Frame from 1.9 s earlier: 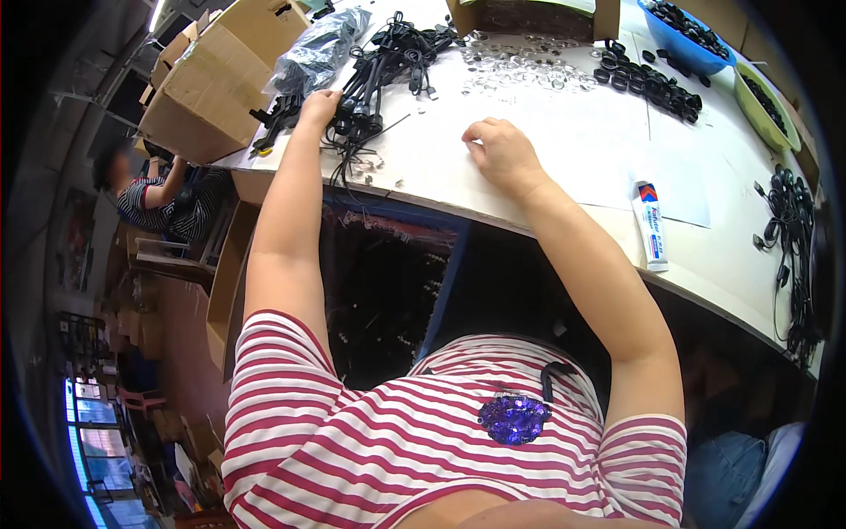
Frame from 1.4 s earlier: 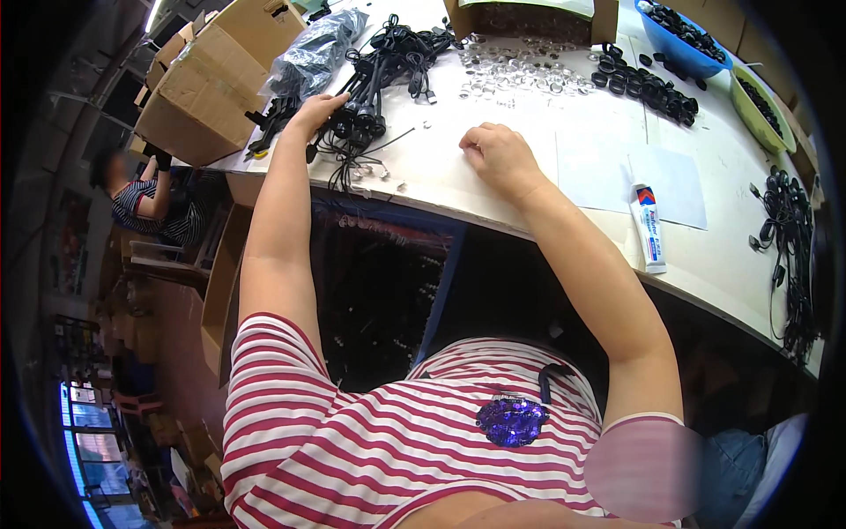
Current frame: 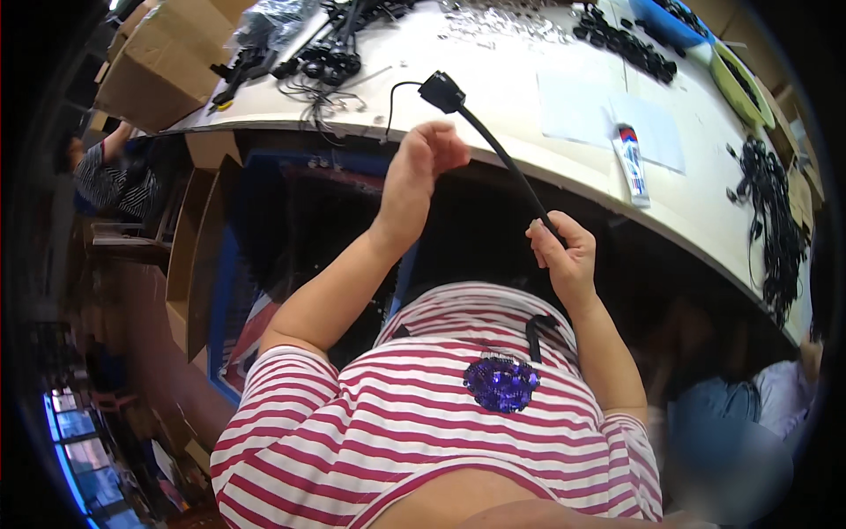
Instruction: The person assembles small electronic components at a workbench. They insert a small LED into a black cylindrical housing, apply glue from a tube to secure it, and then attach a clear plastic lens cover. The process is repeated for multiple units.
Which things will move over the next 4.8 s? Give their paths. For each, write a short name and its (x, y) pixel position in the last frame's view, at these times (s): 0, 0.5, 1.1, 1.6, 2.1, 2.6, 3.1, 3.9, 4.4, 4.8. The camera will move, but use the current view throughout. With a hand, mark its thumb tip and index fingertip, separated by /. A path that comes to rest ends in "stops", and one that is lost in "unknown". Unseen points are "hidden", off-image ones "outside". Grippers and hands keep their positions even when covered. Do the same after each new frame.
black gooseneck lamp with wired LED: (443, 93) (435, 138) (450, 159) (520, 245) (535, 247) (551, 250) (555, 263) (559, 263) stops
left hand: (412, 145)/(450, 123) (391, 133)/(438, 108) (441, 158)/(466, 129) (530, 260)/(533, 215) (495, 211)/(497, 208) (500, 213)/(503, 206) (507, 220)/(505, 215) (512, 233)/(507, 229) (515, 230)/(511, 228) (523, 229)/(523, 227)
right hand: (531, 227)/(527, 235) (525, 269)/(527, 244) (556, 250)/(558, 234) (512, 216)/(508, 210) (513, 231)/(508, 240) (533, 218)/(522, 227) (532, 230)/(529, 236) (535, 228)/(531, 230) (537, 236)/(536, 235) (541, 233)/(531, 235)

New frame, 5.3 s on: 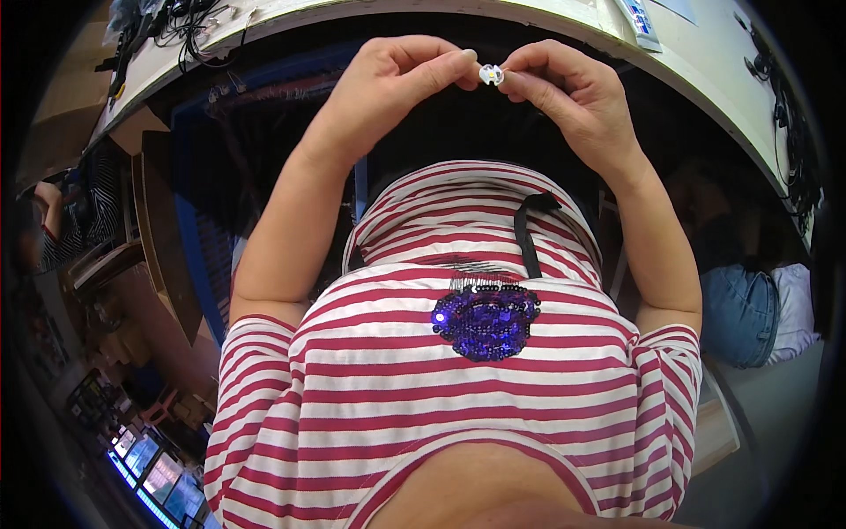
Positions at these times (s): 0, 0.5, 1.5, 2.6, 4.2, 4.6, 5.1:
black gooseneck lamp with wired LED: (546, 116) (547, 100) (510, 93) outside (482, 79) (488, 85) (490, 88)
white glue tube: (640, 19) (640, 19) (640, 19) outside (545, 114) (548, 127) (547, 130)
left hand: (476, 78)/(478, 78) (474, 71)/(473, 75) (511, 118)/(509, 50) outside (542, 111)/(539, 88) (547, 122)/(541, 105) (541, 126)/(540, 109)
right hand: (512, 83)/(503, 74) (508, 90)/(505, 74) (541, 38)/(529, 31) outside (535, 97)/(548, 107) (543, 104)/(550, 117) (543, 104)/(552, 123)

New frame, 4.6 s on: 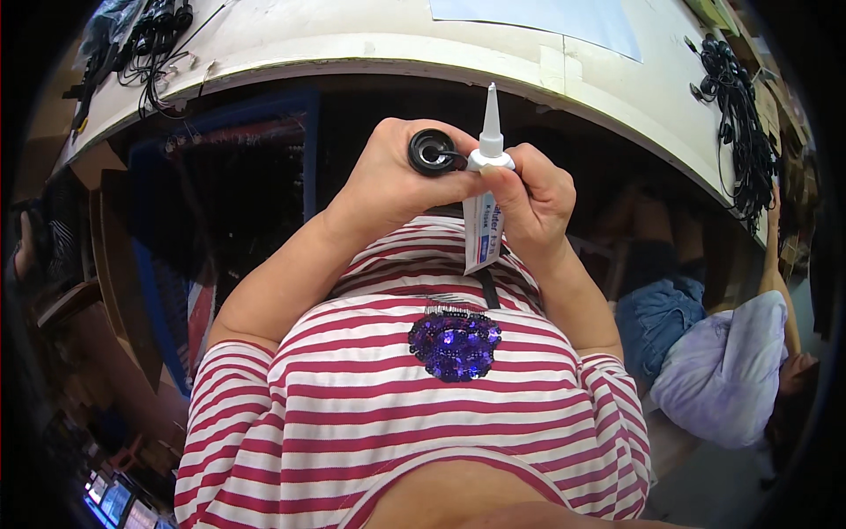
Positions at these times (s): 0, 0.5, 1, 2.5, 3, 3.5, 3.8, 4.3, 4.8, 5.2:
black gooseneck lamp with wired LED: (431, 152) (433, 154) (433, 152) (454, 167) (443, 143) (510, 130) (379, 117) (290, 71) (396, 88) (433, 109)
white glue tube: (486, 196) (486, 199) (481, 198) (560, 224) (553, 227) (599, 39) (553, 30) stops
left hand: (486, 186)/(482, 168) (481, 189)/(480, 171) (481, 183)/(476, 167) (467, 189)/(485, 169) (472, 165)/(491, 146) (529, 180)/(540, 138) (437, 156)/(436, 97) (314, 100)/(324, 32) (374, 135)/(356, 58) (432, 150)/(429, 72)
right hand: (483, 170)/(489, 179) (482, 171)/(491, 184) (475, 164)/(487, 181) (526, 153)/(518, 198) (528, 172)/(514, 208) outside (566, 35)/(555, 31) (419, 189)/(400, 159) (417, 191)/(415, 190) (414, 197)/(411, 195)

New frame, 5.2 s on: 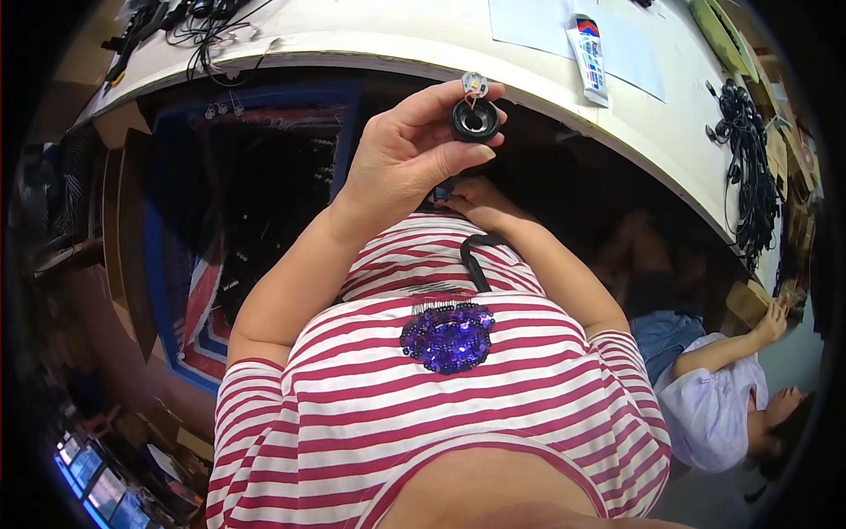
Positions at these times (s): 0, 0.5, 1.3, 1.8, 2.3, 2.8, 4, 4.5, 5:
black gooseneck lamp with wired LED: (475, 120) (480, 155) (473, 170) (473, 177) (475, 144) (465, 149) (481, 149) (455, 157) (457, 158)
left hand: (483, 154)/(489, 87) (470, 154)/(500, 137) (465, 165)/(489, 163) (466, 173)/(489, 175) (477, 160)/(492, 128) (425, 146)/(465, 130) (457, 171)/(479, 140) (449, 186)/(469, 144) (456, 194)/(473, 145)
right hand: (439, 202)/(436, 200) (453, 190)/(449, 192) (455, 194)/(454, 193) (452, 198)/(449, 194) (458, 203)/(457, 200) (462, 181)/(462, 183) (451, 185)/(449, 184) (537, 154)/(503, 143) (509, 156)/(470, 147)

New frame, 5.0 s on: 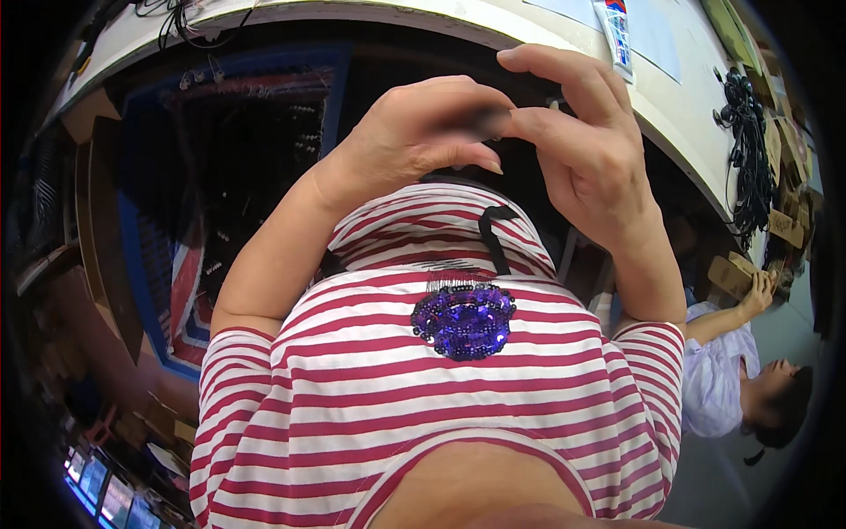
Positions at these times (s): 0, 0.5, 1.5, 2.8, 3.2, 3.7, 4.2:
black gooseneck lamp with wired LED: (486, 123) (412, 30) outside (469, 12) (495, 18) (497, 35) (475, 32)
clear plastic lens: hidden hidden hidden outside (510, 5) (502, 33) (476, 28)
left hand: (484, 162)/(505, 110) (378, 39)/(459, 17) (339, 33)/outside (465, 25)/(495, 37) (497, 37)/(511, 43) (504, 44)/(509, 55) (480, 43)/(495, 52)
right hand: (549, 125)/(512, 112) (442, 179)/(435, 159) outside outside (529, 17)/outside outside outside

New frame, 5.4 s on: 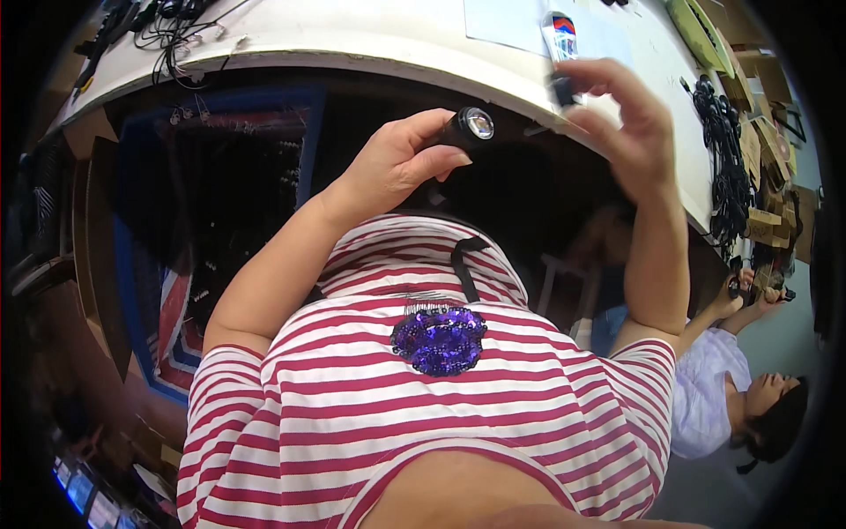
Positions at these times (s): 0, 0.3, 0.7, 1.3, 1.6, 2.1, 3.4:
black gooseneck lamp with wired LED: (469, 128) (494, 144) (495, 155) (492, 159) (493, 159) (490, 146) (798, 210)
black ribbed ring cap: (562, 90) (523, 144) (521, 152) (520, 159) (521, 157) (510, 141) hidden
left hand: (454, 154)/(475, 142) (488, 171)/(492, 158) (501, 181)/(499, 162) (501, 187)/(499, 169) (494, 182)/(494, 162) (494, 174)/(492, 153) unknown
right hand: (565, 108)/(563, 64) (527, 168)/(527, 120) (518, 174)/(527, 127) (513, 190)/(529, 147) (510, 179)/(533, 153) (516, 160)/(530, 137) unknown

